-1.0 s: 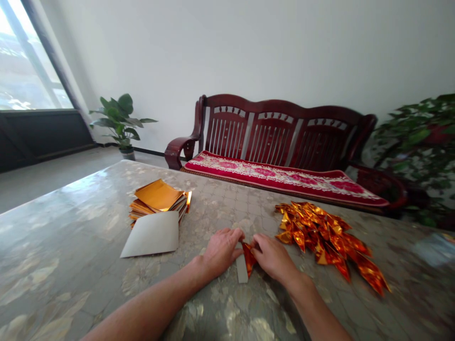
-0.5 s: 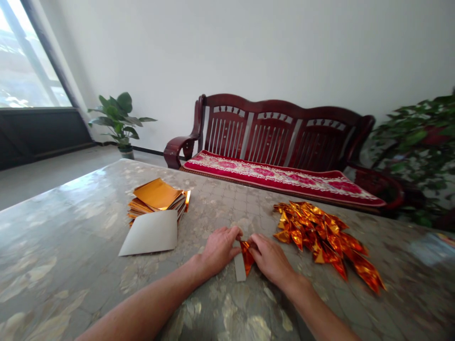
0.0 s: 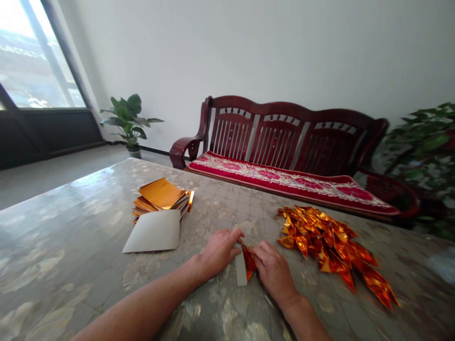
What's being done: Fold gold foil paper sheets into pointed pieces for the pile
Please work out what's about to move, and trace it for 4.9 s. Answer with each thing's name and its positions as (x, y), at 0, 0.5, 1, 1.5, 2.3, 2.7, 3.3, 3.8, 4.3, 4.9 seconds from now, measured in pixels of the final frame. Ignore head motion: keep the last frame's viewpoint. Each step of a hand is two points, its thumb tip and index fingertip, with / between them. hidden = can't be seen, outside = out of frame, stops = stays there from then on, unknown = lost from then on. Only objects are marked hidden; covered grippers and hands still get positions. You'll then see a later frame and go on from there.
gold foil paper sheet with grey backing: (246, 262) (246, 263) (245, 264) (245, 265) (246, 266) (246, 267) (245, 265) (245, 263) (245, 253) (244, 252)
left hand: (237, 250)/(243, 239) (238, 250)/(244, 240) (238, 250)/(244, 242) (243, 249)/(242, 253) (242, 259)/(245, 258) (242, 264)/(248, 258) (239, 264)/(249, 258) (250, 276)/(246, 263) (239, 259)/(243, 255) (237, 253)/(233, 258)
right hand: (253, 252)/(246, 251) (253, 252)/(245, 254) (253, 253)/(247, 257) (251, 253)/(247, 259) (256, 255)/(246, 255) (259, 258)/(249, 259) (258, 270)/(252, 266) (250, 263)/(251, 262) (249, 262)/(244, 263) (253, 261)/(244, 262)

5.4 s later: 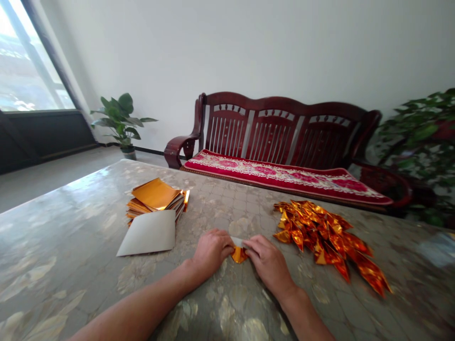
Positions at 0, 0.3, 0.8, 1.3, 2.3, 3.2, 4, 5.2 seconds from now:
gold foil paper sheet with grey backing: (239, 250) (239, 249) (239, 251) (238, 253) (239, 254) (239, 261) (238, 247) (238, 239)
left hand: (232, 247)/(232, 252) (230, 247)/(232, 233) (231, 247)/(229, 242) (229, 243)/(230, 248) (233, 257)/(228, 259) (230, 258)/(227, 253) (235, 240)/(227, 237) (236, 236)/(236, 235)
right hand: (250, 249)/(242, 244) (251, 248)/(246, 233) (249, 249)/(247, 247) (247, 249)/(242, 249) (247, 253)/(251, 262) (249, 255)/(248, 253) (243, 251)/(243, 256) (245, 246)/(238, 233)

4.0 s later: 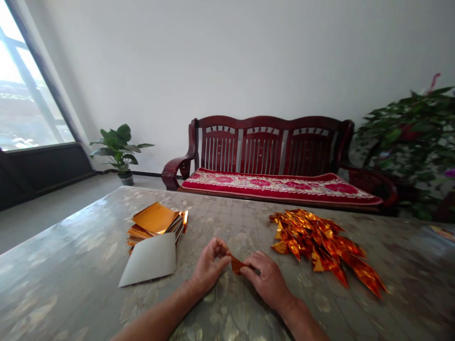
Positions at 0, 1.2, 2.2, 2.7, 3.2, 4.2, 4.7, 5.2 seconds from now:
gold foil paper sheet with grey backing: (237, 263) (236, 255) (238, 256) (240, 267) (244, 280) (238, 262) (240, 262) (235, 249)
left hand: (233, 256)/(226, 254) (234, 252)/(234, 251) (235, 256)/(241, 250) (239, 259)/(244, 260) (239, 260)/(239, 275) (233, 247)/(233, 257) (240, 254)/(237, 261) (231, 243)/(227, 253)
right hand: (242, 267)/(243, 272) (243, 261)/(235, 249) (244, 263)/(238, 251) (245, 261)/(240, 264) (246, 256)/(245, 265) (248, 248)/(240, 254) (242, 256)/(239, 261) (248, 249)/(247, 249)

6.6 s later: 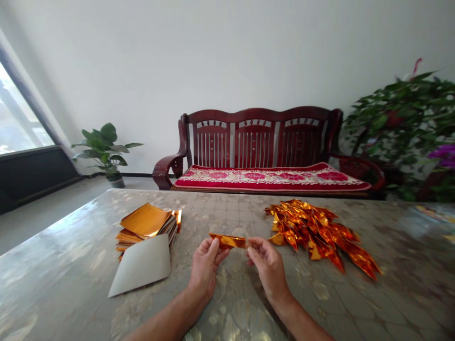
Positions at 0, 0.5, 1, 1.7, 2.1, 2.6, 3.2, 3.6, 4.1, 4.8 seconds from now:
gold foil paper sheet with grey backing: (230, 242) (231, 251) (237, 260) (236, 254) (236, 255) (238, 254) (235, 256) (234, 254) (235, 268) (240, 266)
left hand: (221, 239)/(219, 245) (229, 245)/(230, 247) (237, 254)/(240, 265) (236, 255)/(237, 258) (234, 256)/(238, 256) (233, 255)/(238, 253) (231, 253)/(235, 252) (231, 256)/(232, 258) (229, 253)/(229, 256) (230, 257)/(229, 263)
right hand: (247, 246)/(248, 242) (237, 259)/(235, 243) (241, 252)/(238, 255) (242, 253)/(240, 257) (242, 254)/(241, 258) (243, 255)/(241, 261) (241, 256)/(240, 259) (238, 256)/(238, 260) (235, 259)/(233, 257) (238, 256)/(235, 257)

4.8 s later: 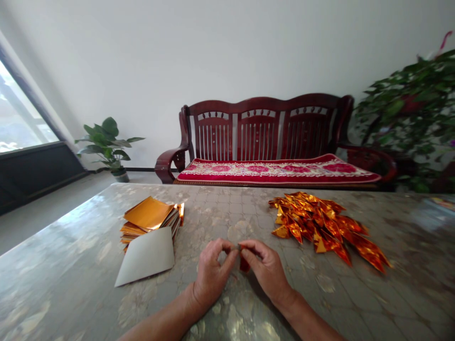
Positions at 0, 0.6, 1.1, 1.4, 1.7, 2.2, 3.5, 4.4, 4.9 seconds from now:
gold foil paper sheet with grey backing: (243, 259) (247, 261) (245, 252) (245, 252) (243, 258) (241, 262) (236, 270) (237, 273) (235, 275)
left hand: (234, 249)/(232, 256) (233, 250)/(233, 254) (233, 250)/(234, 254) (234, 248)/(234, 251) (233, 245)/(231, 249) (236, 248)/(233, 246) (236, 249)/(237, 252) (236, 250)/(238, 254) (236, 250)/(235, 257)
right hand: (242, 249)/(238, 249) (244, 245)/(240, 248) (236, 256)/(236, 245) (241, 253)/(237, 245) (244, 251)/(236, 236) (250, 242)/(243, 234) (244, 251)/(242, 247) (246, 248)/(245, 254) (244, 249)/(242, 254)

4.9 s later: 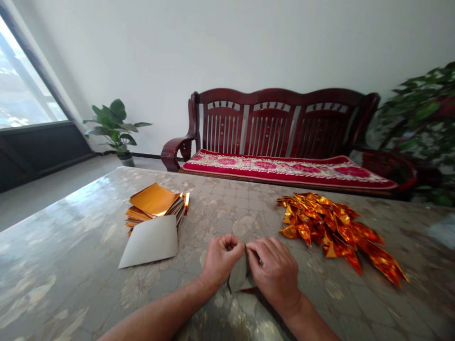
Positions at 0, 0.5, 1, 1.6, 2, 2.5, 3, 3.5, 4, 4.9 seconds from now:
gold foil paper sheet with grey backing: (240, 271) (239, 269) (237, 268) (242, 270) (241, 270) (241, 270) (241, 270) (241, 268) (240, 261) (239, 253)
left hand: (242, 246)/(241, 253) (244, 243)/(239, 252) (241, 240)/(238, 249) (243, 247)/(244, 248) (241, 246)/(244, 250) (241, 245)/(242, 249) (245, 243)/(241, 249) (244, 239)/(239, 248) (237, 234)/(236, 241) (234, 228)/(233, 235)
right hand: (252, 246)/(249, 251) (251, 249)/(246, 250) (250, 247)/(244, 246) (252, 244)/(248, 248) (252, 245)/(249, 248) (251, 245)/(249, 249) (252, 247)/(245, 247) (250, 250)/(241, 245) (261, 252)/(252, 230) (256, 246)/(253, 231)

